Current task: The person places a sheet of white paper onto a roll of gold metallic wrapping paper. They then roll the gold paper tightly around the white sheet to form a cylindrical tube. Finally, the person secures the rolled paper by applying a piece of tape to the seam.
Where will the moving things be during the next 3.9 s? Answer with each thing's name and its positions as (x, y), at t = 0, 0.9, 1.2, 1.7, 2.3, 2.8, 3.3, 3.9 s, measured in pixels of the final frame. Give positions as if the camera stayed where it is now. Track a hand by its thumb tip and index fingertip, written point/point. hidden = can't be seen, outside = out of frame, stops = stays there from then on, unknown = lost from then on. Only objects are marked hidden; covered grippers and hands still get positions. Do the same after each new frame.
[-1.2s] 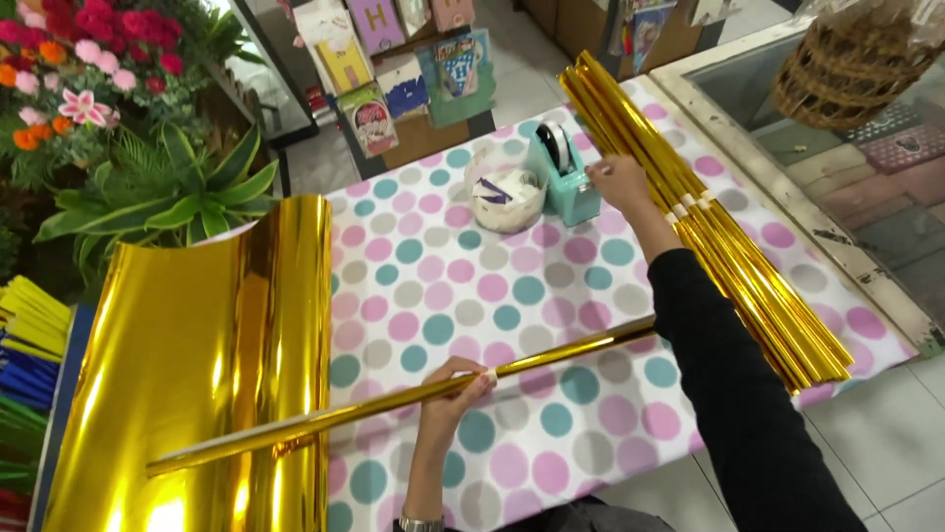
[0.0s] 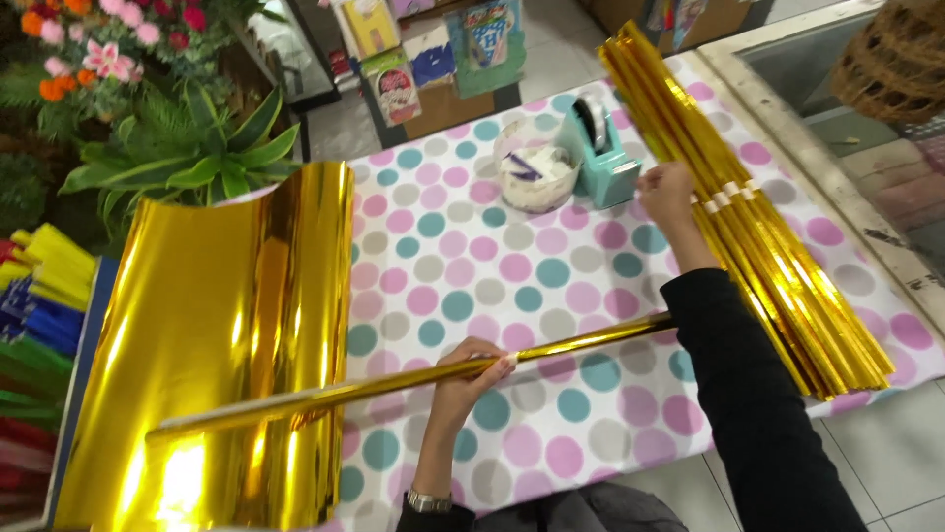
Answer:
rolled gold foil paper tube: (440, 374) (464, 394) (475, 400) (470, 401) (438, 374) (433, 360) (754, 189) (751, 175)
left hand: (509, 363)/(508, 354) (497, 369)/(497, 372) (503, 374)/(500, 378) (503, 371)/(494, 373) (476, 340)/(473, 357) (458, 334)/(455, 365) (449, 363)/(480, 376) (445, 380)/(472, 395)
right hand: (632, 178)/(641, 183) (517, 364)/(531, 320) (519, 360)/(534, 324) (515, 363)/(538, 331) (496, 352)/(521, 352) (515, 350)/(519, 343) (770, 235)/(783, 226) (775, 213)/(785, 207)

